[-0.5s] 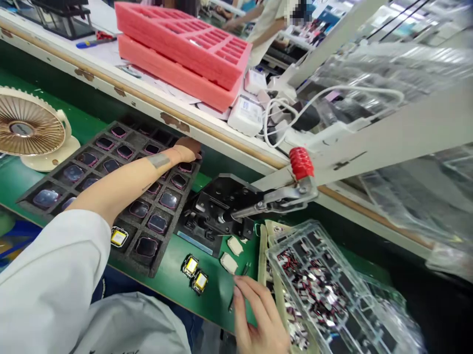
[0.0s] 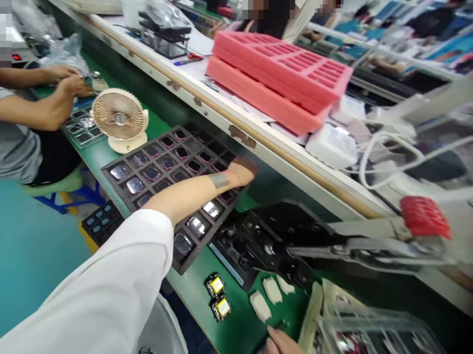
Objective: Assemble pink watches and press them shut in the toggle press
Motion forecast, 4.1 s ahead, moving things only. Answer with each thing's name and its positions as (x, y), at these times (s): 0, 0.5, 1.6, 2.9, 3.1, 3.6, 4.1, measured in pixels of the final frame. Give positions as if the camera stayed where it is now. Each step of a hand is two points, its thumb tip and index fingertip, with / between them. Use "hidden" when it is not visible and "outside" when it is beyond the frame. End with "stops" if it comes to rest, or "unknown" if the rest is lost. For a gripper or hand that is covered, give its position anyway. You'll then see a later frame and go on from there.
watch body with yellow battery: (215, 285) hidden (213, 283) (211, 286) (218, 286) (239, 303) (231, 304)
watch body with yellow battery: (222, 309) (222, 309) (222, 309) (215, 285) (223, 288) (244, 309) (233, 311)
left hand: (255, 179)/(254, 169) (221, 284)/(231, 274) (212, 308)/(226, 283) (198, 282)/(219, 274) (197, 282)/(219, 272) (213, 294)/(220, 284) (242, 314)/(239, 309)

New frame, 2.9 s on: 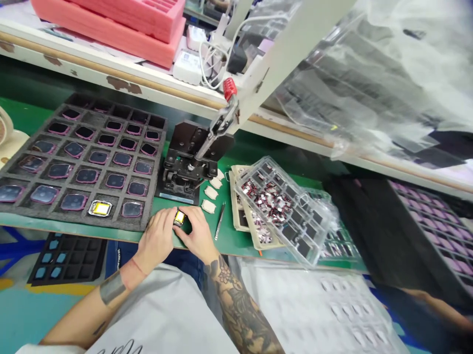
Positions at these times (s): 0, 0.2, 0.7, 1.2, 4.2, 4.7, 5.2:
watch body with yellow battery: (178, 220) (182, 216) (196, 214) (193, 218) hidden hidden hidden
watch body with yellow battery: (180, 217) (187, 215) (201, 215) (196, 221) hidden hidden hidden
left hand: (167, 225)/(177, 207) (167, 225)/(176, 206) (179, 222)/(181, 213) (198, 217)/(199, 218) unknown
right hand: (174, 225)/(178, 208) (180, 223)/(186, 206) (199, 221)/(202, 204) (191, 227)/(196, 207) outside outside (346, 214)/(320, 212)

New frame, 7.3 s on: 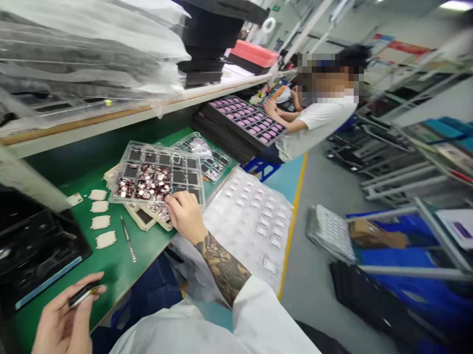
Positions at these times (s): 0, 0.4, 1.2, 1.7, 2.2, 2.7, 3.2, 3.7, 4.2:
watch body with yellow battery: hidden (100, 273) (92, 276) (87, 278) (89, 276) (91, 276) (89, 276) (93, 279) (84, 279)
metal tweezers: (128, 239) (128, 239) (124, 227) (116, 257) (117, 254) (118, 249) (119, 257) (118, 249) (126, 242)
right hand: (167, 205)/(165, 202) (193, 209)/(190, 202) (122, 246)/(117, 233) (115, 262)/(104, 258) (100, 263)/(91, 263) (104, 258)/(99, 254) (101, 266)/(88, 268) (101, 257)/(95, 260) (119, 249)/(112, 248)

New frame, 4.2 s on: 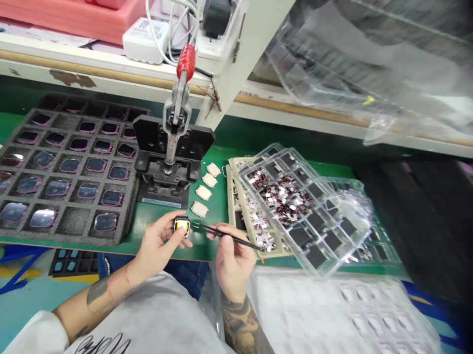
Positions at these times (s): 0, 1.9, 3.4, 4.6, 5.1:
watch body with yellow battery: (181, 227) (176, 234) hidden hidden (163, 226)
metal tweezers: (228, 236) hidden hidden (207, 211) (207, 211)
right hand: (224, 238)/(217, 231) (196, 231)/(201, 215) unknown

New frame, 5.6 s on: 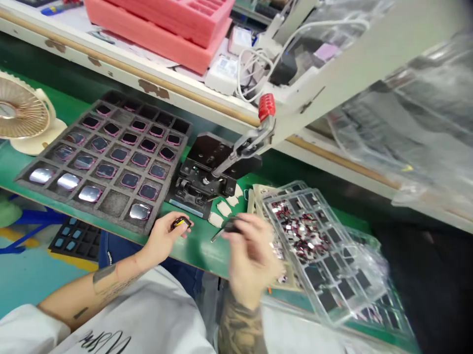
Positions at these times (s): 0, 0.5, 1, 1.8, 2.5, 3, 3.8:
watch body with yellow battery: (180, 223) (188, 225) (199, 230) (195, 233) hidden hidden hidden
black watch back cover: (232, 226) (202, 229) (200, 227) (196, 231) hidden hidden hidden
red toggle press handle: (267, 107) (267, 107) (267, 107) (267, 107) (267, 107) (267, 107) (294, 131)
left hand: (189, 223)/(189, 220) (197, 228)/(192, 221) (199, 230)/(199, 221) (193, 233)/(199, 231) (191, 203)/(201, 191) (201, 210)/(206, 194) (171, 254)/(182, 244)
right hand: (225, 231)/(227, 221) (203, 234)/(207, 226) (200, 239)/(208, 222) (206, 231)/(198, 232) (226, 226)/(222, 223) (227, 233)/(224, 230) (269, 129)/(268, 113)

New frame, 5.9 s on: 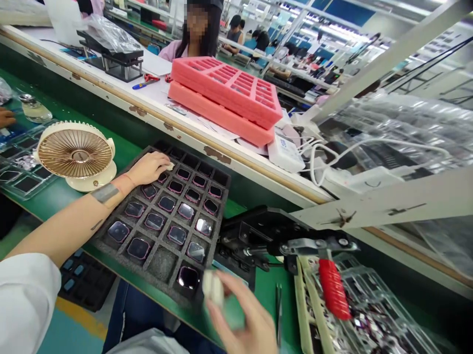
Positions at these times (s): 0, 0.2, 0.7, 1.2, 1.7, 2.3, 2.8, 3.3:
metal tweezers: (279, 313) (279, 313) (279, 313) (279, 313) (279, 313) (279, 313) (279, 313) (274, 335)
cream plastic insert: (223, 222) (184, 183) (192, 160) stops
cream plastic insert: (227, 226) (187, 186) (198, 159) (207, 169) (217, 180) stops
pink watch case with screen: hidden hidden hidden hidden hidden (137, 160) (141, 175) (174, 297)
left hand: (166, 168)/(172, 169) (166, 168)/(172, 168) (165, 167)/(172, 166) (164, 166)/(168, 166) (163, 166)/(167, 164) (146, 156)/(126, 162) (162, 177)/(139, 162) (173, 297)/(179, 294)

